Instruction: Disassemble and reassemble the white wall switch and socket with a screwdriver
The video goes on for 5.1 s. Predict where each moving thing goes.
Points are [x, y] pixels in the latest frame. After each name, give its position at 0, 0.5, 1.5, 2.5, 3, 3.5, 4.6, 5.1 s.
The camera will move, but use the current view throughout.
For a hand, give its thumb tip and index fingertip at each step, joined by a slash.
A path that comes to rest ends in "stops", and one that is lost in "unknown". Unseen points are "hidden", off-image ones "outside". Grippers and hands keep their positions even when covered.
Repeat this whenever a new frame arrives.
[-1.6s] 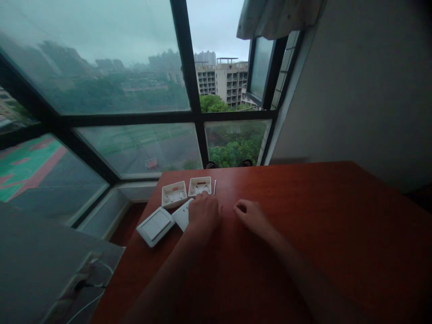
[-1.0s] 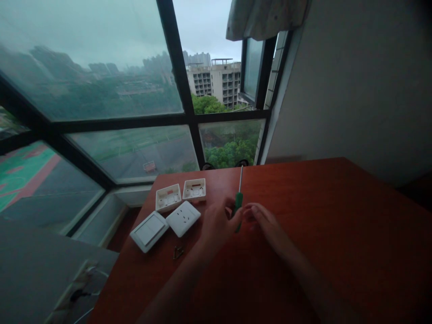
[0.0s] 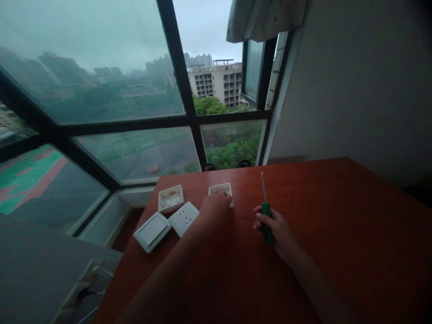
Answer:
green-handled screwdriver: [266, 211] [264, 212] [250, 228] [263, 208] [278, 283] [275, 287] [272, 297] hidden
white mounting box: [220, 193] [242, 228] [236, 240] [247, 222] stops
wall socket module: [184, 219] [184, 219] [188, 216] [217, 230] [221, 241] [223, 242] [229, 247] [230, 256]
white socket cover frame: [184, 219] [184, 219] [189, 215] [217, 228] [221, 240] [222, 241] [228, 242] [200, 218]
left hand: [224, 205]/[227, 206] [249, 248]/[250, 251] [192, 224]/[191, 214] [221, 244]/[215, 216] [223, 257]/[221, 224] [223, 258]/[223, 225] [232, 262]/[231, 225] [204, 227]/[202, 204]
right hand: [257, 213]/[256, 212] [254, 219]/[255, 218] [249, 234]/[245, 216] [261, 218]/[257, 207] [290, 305]/[271, 277] [287, 304]/[272, 278] [282, 297]/[267, 306] unknown

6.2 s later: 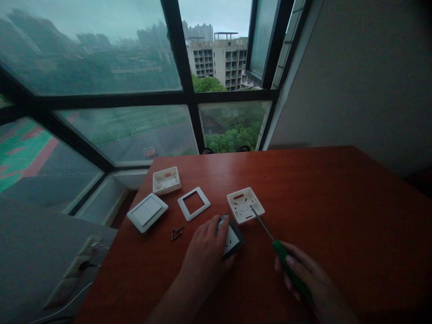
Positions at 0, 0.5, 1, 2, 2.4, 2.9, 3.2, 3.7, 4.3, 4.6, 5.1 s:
green-handled screwdriver: [279, 249] [288, 240] [289, 240] [263, 218] [262, 223] stops
white mounting box: [245, 206] [245, 206] [245, 206] [243, 224] [244, 225] [244, 225] [244, 229] stops
wall socket module: [229, 238] [240, 210] [247, 204] [240, 220] [241, 220] stops
white socket cover frame: [194, 203] [194, 203] [194, 203] [194, 203] [194, 203] [194, 203] [194, 199] [207, 203] stops
bunch of metal screws: [177, 233] [177, 233] [177, 233] [177, 233] [177, 233] [177, 233] [177, 233] [177, 233] [181, 231] [192, 228] [188, 229]
left hand: [228, 254]/[230, 220] [244, 223]/[243, 193] [253, 222]/[251, 192] [242, 238]/[245, 207] [244, 236]/[246, 208] [246, 236]/[246, 206] [206, 210]/[209, 202] [213, 218]/[221, 213] [180, 239]/[186, 230] [185, 233]/[191, 231] [176, 232]/[178, 235]
right hand: [285, 253]/[274, 247] [294, 246]/[284, 239] [295, 248]/[285, 239] [257, 228]/[255, 216] [257, 229]/[252, 222] [257, 230]/[253, 221] [259, 228]/[255, 220] stops

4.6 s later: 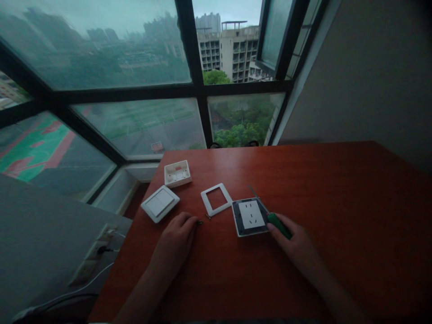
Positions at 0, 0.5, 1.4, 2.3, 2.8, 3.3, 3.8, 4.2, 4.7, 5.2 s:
green-handled screwdriver: [272, 218] [273, 218] [272, 219] [273, 207] [270, 208] [268, 209] [268, 209] [267, 208] [279, 207] [339, 201]
small metal screw: hidden [189, 221] [235, 205] [266, 206] [263, 209] [263, 209] [263, 209] [262, 210] stops
left hand: [195, 224]/[201, 222] [186, 223]/[187, 226] [234, 215]/[238, 216] [259, 209]/[263, 212] [257, 210]/[261, 212] [257, 210]/[257, 216] [257, 209]/[259, 214] [258, 212]/[261, 214] [248, 231]/[250, 202] [249, 233]/[248, 203]
right hand: [269, 224]/[265, 217] [269, 224]/[266, 218] [269, 225]/[264, 219] [268, 213]/[264, 210] [265, 216]/[260, 211] [264, 216]/[260, 210] [263, 216]/[259, 211] [263, 216]/[259, 212] [281, 218]/[274, 207] [348, 211]/[342, 188]

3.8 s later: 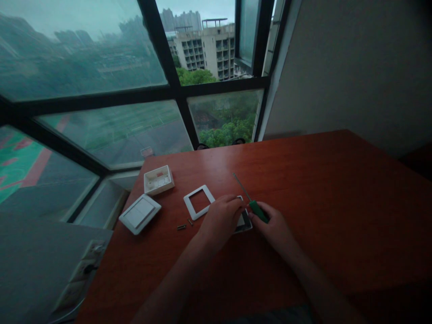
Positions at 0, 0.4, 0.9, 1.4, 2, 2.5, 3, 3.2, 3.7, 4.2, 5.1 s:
green-handled screwdriver: [254, 206] [253, 206] [264, 203] [309, 193] [289, 205] [283, 201] [271, 199] [260, 195] [256, 191] [255, 193] [253, 189]
left hand: [243, 208]/[246, 212] [243, 211]/[247, 212] [236, 231]/[235, 202] [237, 232]/[234, 203] [240, 232]/[236, 203] [240, 232]/[236, 203] [240, 232]/[237, 204] [240, 231]/[239, 204] [244, 229]/[250, 216] [242, 230]/[247, 214] [234, 228]/[234, 206]
right hand: [249, 213]/[246, 210] [249, 214]/[245, 210] [265, 214]/[259, 203] [316, 202]/[311, 181] [294, 202]/[291, 198] [288, 197]/[286, 194] [271, 193]/[277, 191] [253, 188]/[265, 184] [248, 180]/[258, 173] [249, 182]/[262, 181] [252, 181]/[254, 177]

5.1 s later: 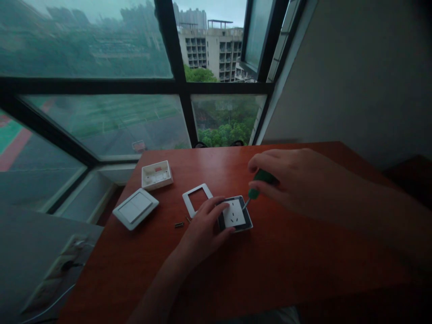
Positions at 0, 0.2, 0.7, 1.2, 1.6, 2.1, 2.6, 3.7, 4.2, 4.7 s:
left hand: [230, 229]/[231, 206] [230, 228]/[230, 203] [233, 225]/[232, 205] [248, 208]/[250, 206] [246, 209]/[250, 205] [246, 208]/[249, 206] [246, 208]/[249, 205] [249, 210]/[249, 203] [249, 209]/[248, 201] [246, 206]/[247, 203]
right hand: [255, 182]/[257, 179] [250, 177]/[265, 177] [258, 183]/[259, 176] [257, 184]/[254, 175] [252, 183]/[256, 174] [258, 184]/[247, 175] [251, 181]/[258, 174] [252, 180]/[266, 176] [255, 179]/[264, 177] [257, 184]/[257, 178]

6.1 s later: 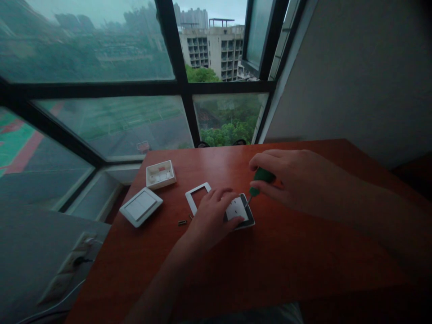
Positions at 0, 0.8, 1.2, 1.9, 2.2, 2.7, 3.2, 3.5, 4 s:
green-handled screwdriver: [255, 189] [259, 188] [258, 190] [259, 188] [260, 189] [257, 192] [258, 191] [254, 194] [267, 183]
left hand: [240, 218]/[242, 196] [233, 230]/[230, 198] [234, 228]/[231, 197] [234, 228]/[232, 198] [234, 228]/[231, 198] [234, 227]/[232, 197] [234, 226]/[232, 197] [234, 226]/[234, 197] [224, 225]/[223, 201]
right hand: [258, 182]/[257, 176] [268, 185]/[249, 172] [263, 184]/[249, 174] [254, 177]/[263, 172] [265, 184]/[253, 176] [252, 177]/[267, 179] [261, 182]/[259, 176] [257, 185]/[257, 184] [269, 176]/[271, 173]

